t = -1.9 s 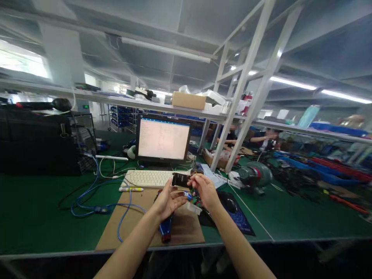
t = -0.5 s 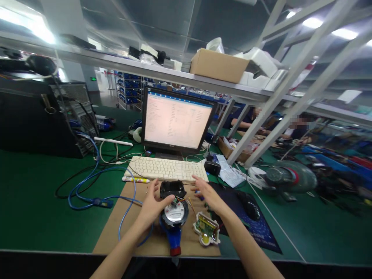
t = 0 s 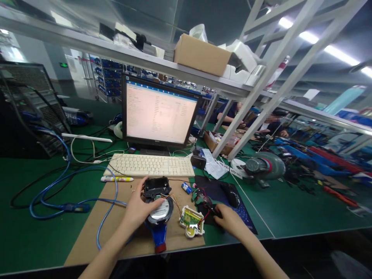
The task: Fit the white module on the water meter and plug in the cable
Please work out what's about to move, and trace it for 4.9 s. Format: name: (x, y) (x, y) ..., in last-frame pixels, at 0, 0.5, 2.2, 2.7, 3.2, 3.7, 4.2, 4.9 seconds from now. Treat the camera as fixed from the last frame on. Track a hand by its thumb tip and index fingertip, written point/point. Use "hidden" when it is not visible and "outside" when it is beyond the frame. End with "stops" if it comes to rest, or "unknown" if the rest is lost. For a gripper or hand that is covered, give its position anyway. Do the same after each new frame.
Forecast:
white module with circuit board: (192, 221) (192, 221) (192, 221) (192, 221) (192, 221) (188, 224) (199, 186) (163, 182)
green and black clamp tool with battery: (206, 207) hidden (138, 177) (142, 179) (184, 184) (194, 194) stops
left hand: (162, 198)/(147, 178) (162, 199)/(148, 178) (165, 203)/(153, 181) (163, 202)/(154, 183) (155, 194)/(142, 180) (139, 202)/(134, 190) (155, 189)/(154, 176) (161, 194)/(151, 172)

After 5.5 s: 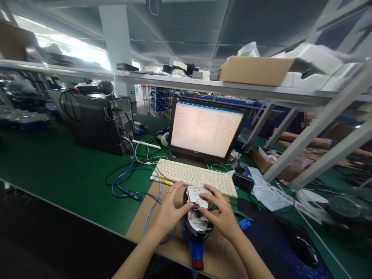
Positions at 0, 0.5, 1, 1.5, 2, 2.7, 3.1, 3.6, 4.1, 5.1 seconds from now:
blue cable with connector: (134, 195) (133, 194) (141, 191) (140, 188) (153, 192) stops
left hand: (187, 201)/(181, 184) (138, 191)/(132, 203) (142, 188)/(141, 187) (145, 190)/(136, 184) (157, 196)/(146, 186) stops

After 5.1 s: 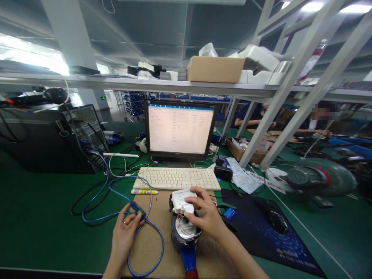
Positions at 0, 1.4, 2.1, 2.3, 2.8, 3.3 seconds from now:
blue cable with connector: (137, 209) (179, 186) (180, 188) stops
left hand: (141, 214)/(130, 203) (180, 190)/(175, 175) (179, 195)/(176, 179) (180, 195)/(175, 179) (180, 196)/(175, 180) (178, 197)/(176, 182)
right hand: (188, 215)/(185, 202) (187, 215)/(188, 195) (189, 216)/(193, 190) (191, 218)/(194, 191) (249, 200)/(253, 188) (263, 210)/(264, 199)

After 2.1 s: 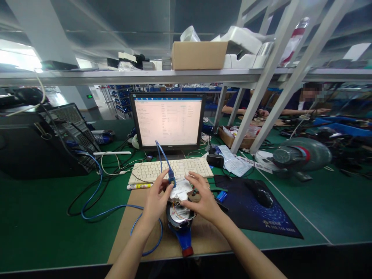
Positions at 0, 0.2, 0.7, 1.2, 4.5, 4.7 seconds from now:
right hand: (182, 203)/(184, 179) (184, 204)/(186, 180) (237, 182)/(241, 171) (251, 190)/(253, 180) unknown

